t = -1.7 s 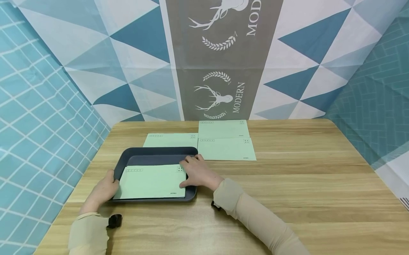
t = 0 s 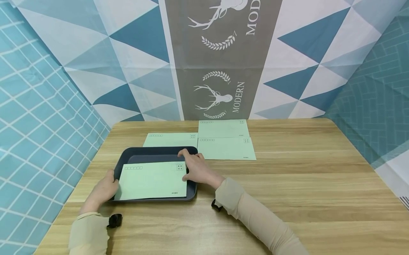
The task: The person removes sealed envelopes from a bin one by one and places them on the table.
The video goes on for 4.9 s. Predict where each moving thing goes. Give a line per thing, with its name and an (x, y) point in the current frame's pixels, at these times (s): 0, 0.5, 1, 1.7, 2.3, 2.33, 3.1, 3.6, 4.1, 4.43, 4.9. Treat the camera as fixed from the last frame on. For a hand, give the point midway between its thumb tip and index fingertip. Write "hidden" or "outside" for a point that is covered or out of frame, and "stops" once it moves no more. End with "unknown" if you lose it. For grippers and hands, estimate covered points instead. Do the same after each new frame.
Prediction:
light green envelope: (152, 180) (153, 179) (155, 175) (159, 161) (174, 155) (175, 154) (201, 153) (219, 155) (235, 157) (236, 167) (231, 174)
right hand: (175, 168) (178, 169) (184, 168) (190, 158) (202, 153) (203, 153) (229, 151) (246, 153) (263, 154) (262, 161) (255, 166)

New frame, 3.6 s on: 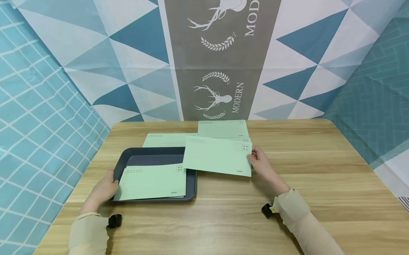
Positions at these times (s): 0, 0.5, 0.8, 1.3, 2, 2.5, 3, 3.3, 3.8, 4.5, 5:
light green envelope: (218, 156) (234, 157) (236, 167) (230, 174) stops
right hand: (245, 153) (262, 154) (261, 162) (254, 167) (253, 167) (253, 166) (253, 168) (251, 168) stops

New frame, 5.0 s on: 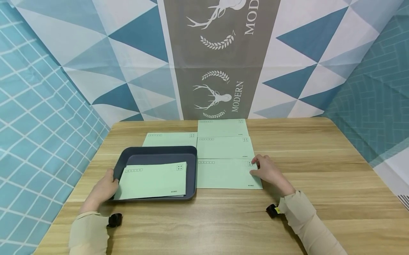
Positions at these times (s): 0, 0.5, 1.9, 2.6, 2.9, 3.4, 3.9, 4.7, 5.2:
right hand: (249, 168) (250, 165) (195, 157) (175, 168) (176, 172) (178, 171) (179, 171) (175, 163) (177, 158)

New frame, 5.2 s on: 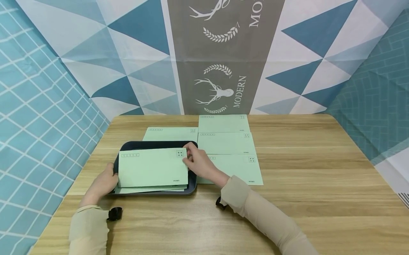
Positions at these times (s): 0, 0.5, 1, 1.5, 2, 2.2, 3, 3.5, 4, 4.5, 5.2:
light green envelope: (153, 167) (159, 161) (174, 161) (182, 169) (199, 184) (207, 189) (235, 205) (231, 204) stops
right hand: (178, 154) (189, 151) (202, 154) (215, 161) (228, 172) (234, 176) (261, 193) (257, 193) (256, 192) (258, 189) (258, 195)

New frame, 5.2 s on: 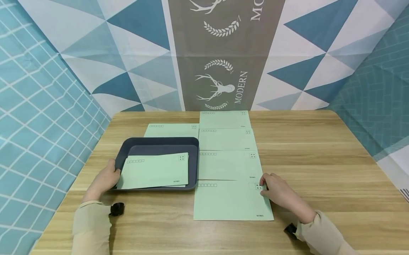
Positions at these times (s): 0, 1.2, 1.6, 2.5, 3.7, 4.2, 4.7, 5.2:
light green envelope: (155, 171) (155, 171) (155, 171) (154, 171) (157, 167) (158, 163) (158, 148) (178, 135)
right hand: (259, 192) (230, 177) (195, 163) (176, 163) (180, 159) (181, 157) (188, 145) (201, 125)

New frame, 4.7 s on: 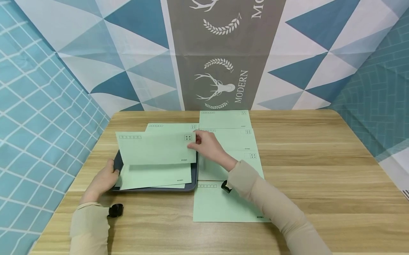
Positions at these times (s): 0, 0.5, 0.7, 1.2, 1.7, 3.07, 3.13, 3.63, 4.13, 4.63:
light green envelope: (157, 148) (177, 135) (185, 132) (201, 126) (218, 117) (270, 108) (272, 108) (277, 112) (282, 116) (278, 118)
right hand: (187, 145) (200, 125) (209, 119) (226, 113) (245, 114) (293, 114) (295, 114) unknown

